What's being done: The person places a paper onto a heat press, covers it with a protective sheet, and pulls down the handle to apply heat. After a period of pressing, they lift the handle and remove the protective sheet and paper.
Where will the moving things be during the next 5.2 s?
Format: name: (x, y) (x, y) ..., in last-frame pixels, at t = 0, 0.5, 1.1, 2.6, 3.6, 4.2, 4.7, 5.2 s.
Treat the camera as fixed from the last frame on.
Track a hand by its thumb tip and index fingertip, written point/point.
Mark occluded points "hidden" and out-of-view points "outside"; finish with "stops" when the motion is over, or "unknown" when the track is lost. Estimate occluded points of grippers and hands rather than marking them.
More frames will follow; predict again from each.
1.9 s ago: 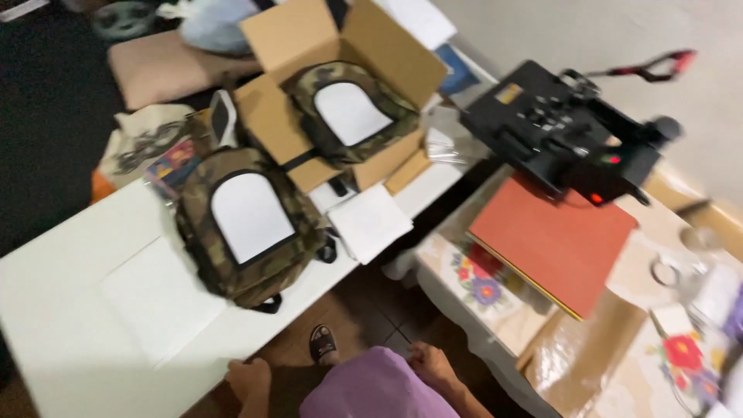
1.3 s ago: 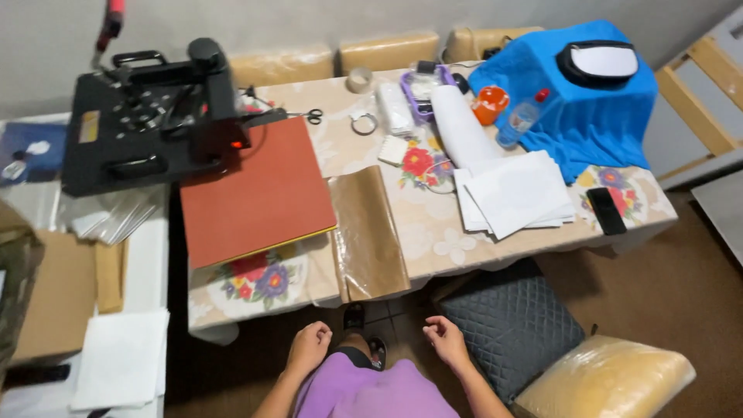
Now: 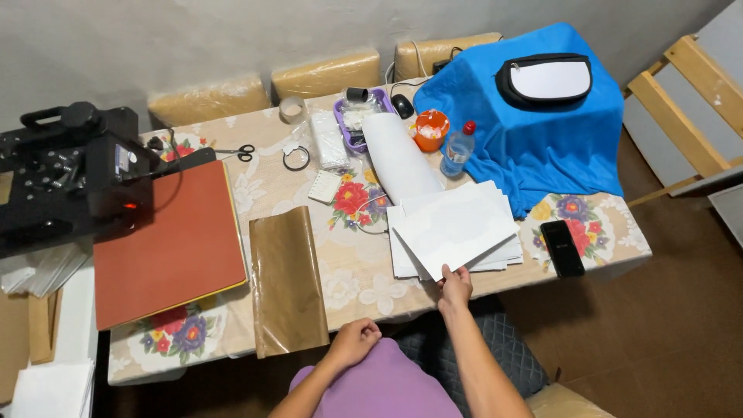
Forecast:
white paper sheet: (455, 229) (318, 229) (183, 331) (150, 243) hidden (185, 187) hidden hidden
brown protective sheet: (287, 280) (287, 280) (287, 280) (287, 236) (162, 287) (178, 277) (168, 252) (174, 247)
left hand: (379, 334)/(379, 336) (243, 308)/(260, 284) (143, 370)/(137, 363) (163, 280)/(178, 292) (118, 330)/(113, 319) (119, 304)/(110, 304) (109, 271)/(105, 263) (114, 265)/(108, 259)
right hand: (444, 264)/(453, 264) (358, 280)/(357, 276) (190, 283)/(183, 274) (300, 285)/(311, 282) (232, 276)/(254, 266) (260, 292)/(260, 299) (234, 257)/(241, 259) (241, 260)/(250, 255)

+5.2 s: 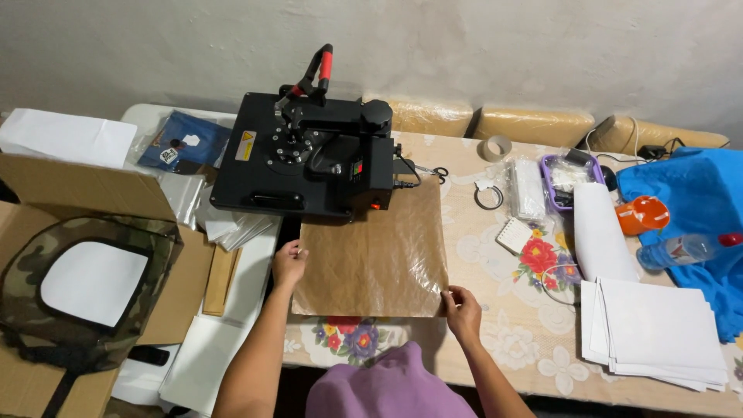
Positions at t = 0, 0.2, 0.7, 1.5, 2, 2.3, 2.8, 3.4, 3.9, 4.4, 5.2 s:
black heat press head with red-grip lever: (293, 153) (293, 153) (290, 156) (362, 236) (367, 236) (367, 235) (370, 238) stops
left hand: (308, 250)/(301, 240) (298, 243)/(289, 234) (287, 215)/(286, 196) (313, 222)/(285, 204) (320, 245)/(291, 221) (320, 250)/(300, 231) (368, 195)/(353, 161) (420, 104)/(392, 119) (419, 106)/(395, 119) stops
right hand: (442, 291)/(448, 288) (444, 289)/(456, 283) (428, 325)/(434, 317) (423, 259)/(440, 239) (408, 186)/(426, 159) (401, 185)/(421, 157) (428, 232)/(447, 212) stops

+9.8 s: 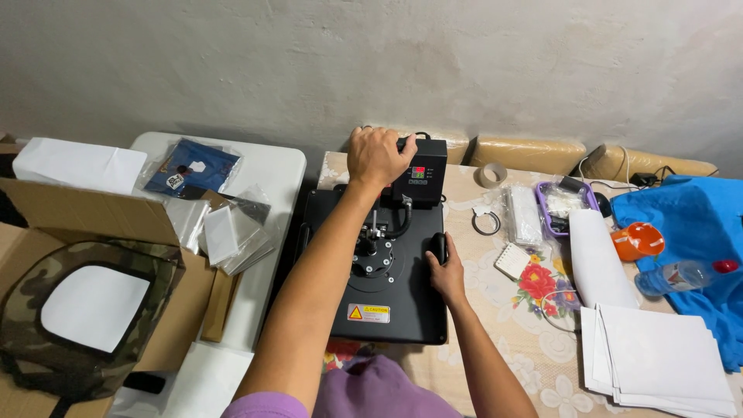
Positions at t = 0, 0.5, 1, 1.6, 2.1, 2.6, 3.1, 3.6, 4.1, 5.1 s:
left hand: (414, 138)/(394, 146) (414, 138)/(394, 146) (414, 137)/(394, 146) (415, 138)/(394, 147) (426, 230)/(393, 229) (390, 330)/(384, 329) (397, 329)/(385, 333) (399, 329)/(385, 329) (405, 327)/(383, 330) (402, 323)/(385, 330)
right hand: (431, 250)/(447, 234) (430, 251)/(447, 233) (430, 251)/(447, 233) (430, 251)/(448, 233) (428, 253)/(445, 234) (427, 255)/(444, 234) (427, 255)/(444, 235) (421, 259)/(433, 254) (427, 258)/(434, 254) (427, 256)/(433, 260)

